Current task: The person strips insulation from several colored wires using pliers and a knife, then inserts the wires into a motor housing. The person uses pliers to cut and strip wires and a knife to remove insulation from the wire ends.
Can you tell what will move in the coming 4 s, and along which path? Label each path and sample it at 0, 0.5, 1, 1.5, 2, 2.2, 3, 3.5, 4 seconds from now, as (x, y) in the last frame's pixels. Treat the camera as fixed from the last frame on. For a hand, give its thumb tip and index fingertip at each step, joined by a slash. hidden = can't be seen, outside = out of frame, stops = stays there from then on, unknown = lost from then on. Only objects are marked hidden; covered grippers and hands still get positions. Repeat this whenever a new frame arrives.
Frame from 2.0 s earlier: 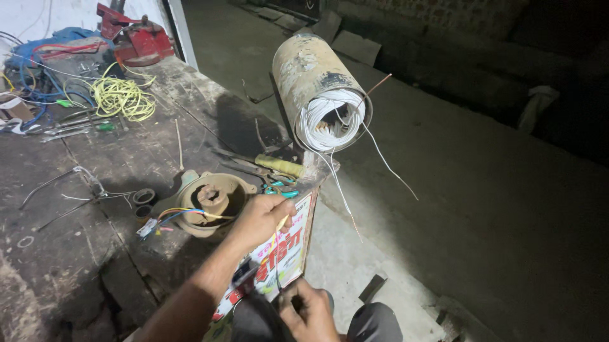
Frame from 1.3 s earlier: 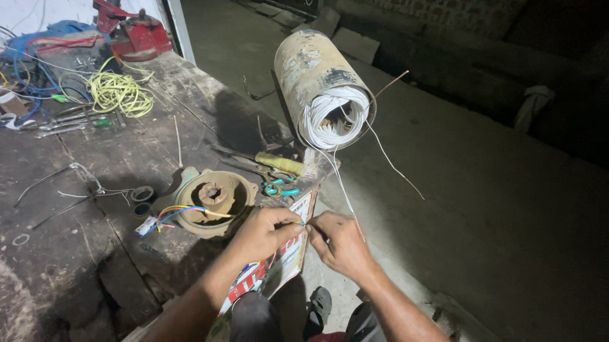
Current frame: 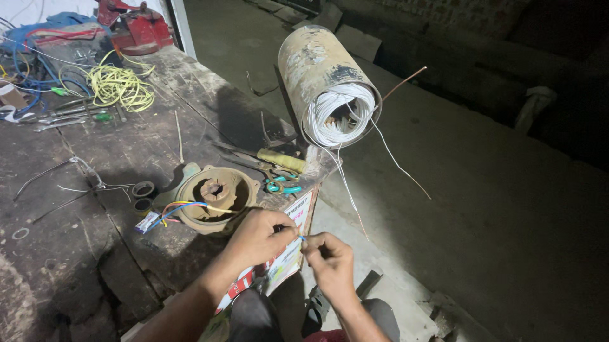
yellow-sleeved colored wire bundle: (230, 212) (232, 212) (246, 214) (253, 213) (246, 216) (248, 215) (249, 218) (236, 215) (249, 218)
large metal scissors: (265, 168) (265, 168) (265, 168) (271, 169) (286, 173) (316, 208) (292, 243) stops
left hand: (292, 234)/(292, 232) (289, 199)/(288, 199) (266, 243)/(262, 242) (283, 246)/(289, 238) (276, 244)/(282, 236) (275, 246)/(282, 237) (276, 248)/(281, 247) (276, 247)/(283, 240) (273, 260)/(278, 251)
right hand: (305, 243)/(306, 247) (284, 273)/(286, 267) (313, 244)/(312, 246) (285, 173)/(285, 167) (295, 193)/(306, 182) (315, 229)/(326, 226) (282, 281)/(304, 246) (294, 271)/(306, 267) (286, 273)/(297, 267)

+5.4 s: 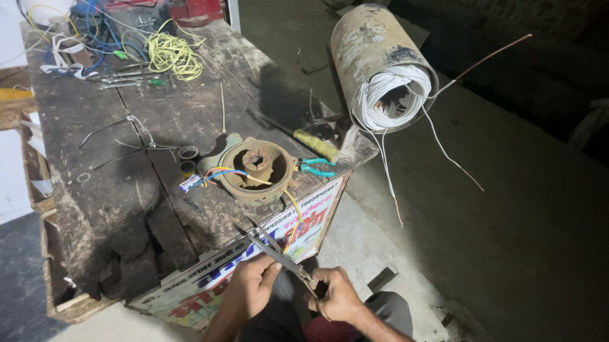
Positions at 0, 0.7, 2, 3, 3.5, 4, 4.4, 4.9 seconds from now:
yellow-sleeved colored wire bundle: (282, 190) (282, 190) (286, 191) (282, 197) (279, 194) (282, 194) (285, 169) (292, 176)
large metal scissors: (301, 274) (297, 294) (304, 148) stops
left hand: (279, 264)/(284, 252) (243, 262)/(247, 255) (247, 177)/(239, 159) (241, 186)/(229, 174) (271, 204)/(270, 174) (251, 188)/(245, 176) (247, 180)/(235, 172) (261, 189)/(252, 147)
right hand: (308, 300)/(319, 292) (304, 314)/(313, 309) (302, 208)/(301, 206) (309, 218)/(319, 218) (312, 222)/(323, 228) (321, 219)/(325, 218) (321, 196)/(322, 191) (332, 191)/(331, 185)

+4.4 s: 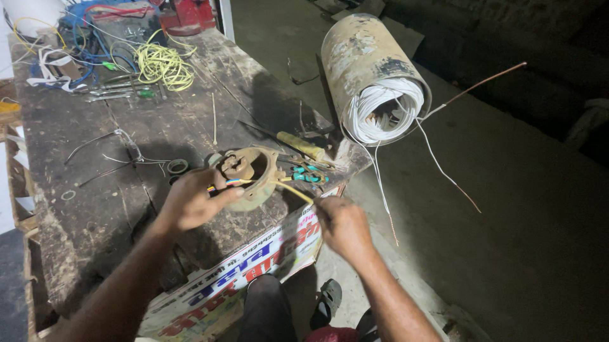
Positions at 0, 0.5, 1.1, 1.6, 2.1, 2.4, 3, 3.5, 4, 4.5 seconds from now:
round metal motor housing: (245, 177) (252, 179) stops
yellow-sleeved colored wire bundle: (279, 183) (286, 190) (269, 194) (268, 195) (265, 191) (264, 192) stops
left hand: (239, 196)/(227, 188) (254, 205)/(244, 162) (254, 212)/(243, 165) (244, 202)/(234, 165) (250, 196)/(231, 187) (247, 195)/(227, 187) (245, 199)/(229, 189) stops
right hand: (316, 210)/(317, 205) (327, 205)/(326, 198) (299, 203)/(302, 199) (296, 205)/(300, 202) (295, 200)/(298, 195) (293, 200)/(295, 195) (296, 200)/(296, 191) (292, 207)/(291, 198) (293, 205)/(294, 202) (302, 209)/(299, 213)

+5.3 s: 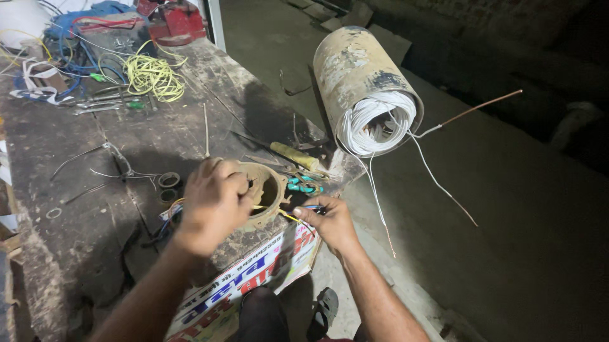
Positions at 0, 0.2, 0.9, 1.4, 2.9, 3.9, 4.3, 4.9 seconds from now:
round metal motor housing: (255, 193) (239, 185) (237, 185) (234, 186) (231, 185) (240, 193) (231, 199) (230, 195)
yellow-sleeved colored wire bundle: (262, 207) (224, 201) (281, 204) (277, 204) (220, 204) (257, 195) (257, 197) (265, 192)
left hand: (254, 202)/(245, 190) (293, 217)/(292, 202) (283, 197)/(278, 192) (273, 193)/(267, 191) (287, 182)/(287, 170) (221, 232)/(216, 218) (236, 246)/(224, 235) (237, 271)/(231, 266)
right hand: (297, 214)/(302, 211) (301, 211)/(301, 210) (296, 219)/(299, 204) (278, 207)/(279, 199) (289, 196)/(287, 200) (286, 218)/(291, 205) (277, 250)/(272, 228) (313, 233)/(313, 218)

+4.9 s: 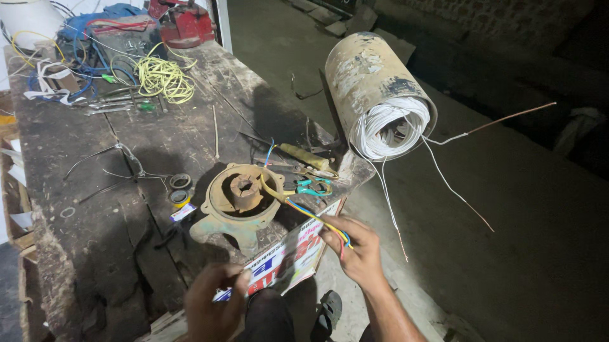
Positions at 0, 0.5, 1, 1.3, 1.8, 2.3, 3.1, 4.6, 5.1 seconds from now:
large metal scissors: (300, 170) (300, 170) (300, 170) (304, 169) (333, 188) (347, 267) (348, 262) (345, 251) (346, 246)
left hand: (246, 273)/(240, 268) (318, 242)/(324, 229) (320, 262)/(326, 252) (322, 249)/(328, 240) (324, 224)/(321, 217) (323, 217)/(327, 196) (323, 224)/(324, 217) (334, 230)/(323, 217) (338, 225)/(332, 217)
right hand: (322, 237)/(322, 221) (336, 246)/(333, 238) (325, 193)/(327, 184) (326, 178)/(320, 169) (340, 205)/(347, 197) (355, 316)/(344, 290) (331, 301)/(349, 281) (325, 271)/(351, 274) (326, 267)/(351, 272)

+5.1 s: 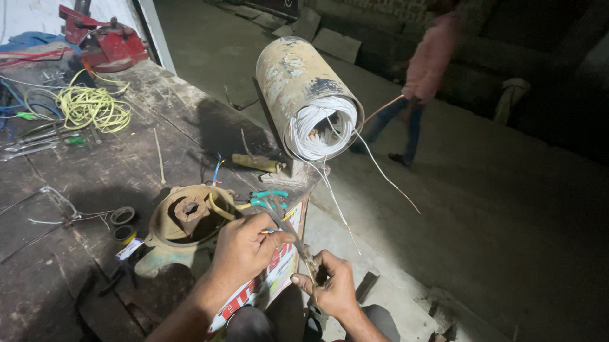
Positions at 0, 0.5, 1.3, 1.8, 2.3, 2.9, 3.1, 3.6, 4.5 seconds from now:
yellow-sleeved colored wire bundle: (221, 211) (222, 210) (223, 210) (209, 205) (215, 217) stops
large metal scissors: (304, 253) (319, 252) (320, 258) (331, 252) (314, 265) (302, 261) stops
left hand: (290, 234)/(283, 227) (302, 232)/(269, 235) (274, 227)/(277, 200) (249, 234)/(254, 222) (255, 266)/(260, 256) (273, 249)/(281, 240) (278, 247)/(276, 242) (281, 242)/(277, 223) (274, 238)/(272, 235)
right hand: (291, 277)/(317, 276) (303, 271)/(327, 271) (311, 300)/(324, 275) (315, 285)/(329, 274) (311, 297)/(310, 289) (287, 303)/(313, 279) (290, 302)/(299, 290) (309, 303)/(291, 285) (282, 300)/(306, 285)

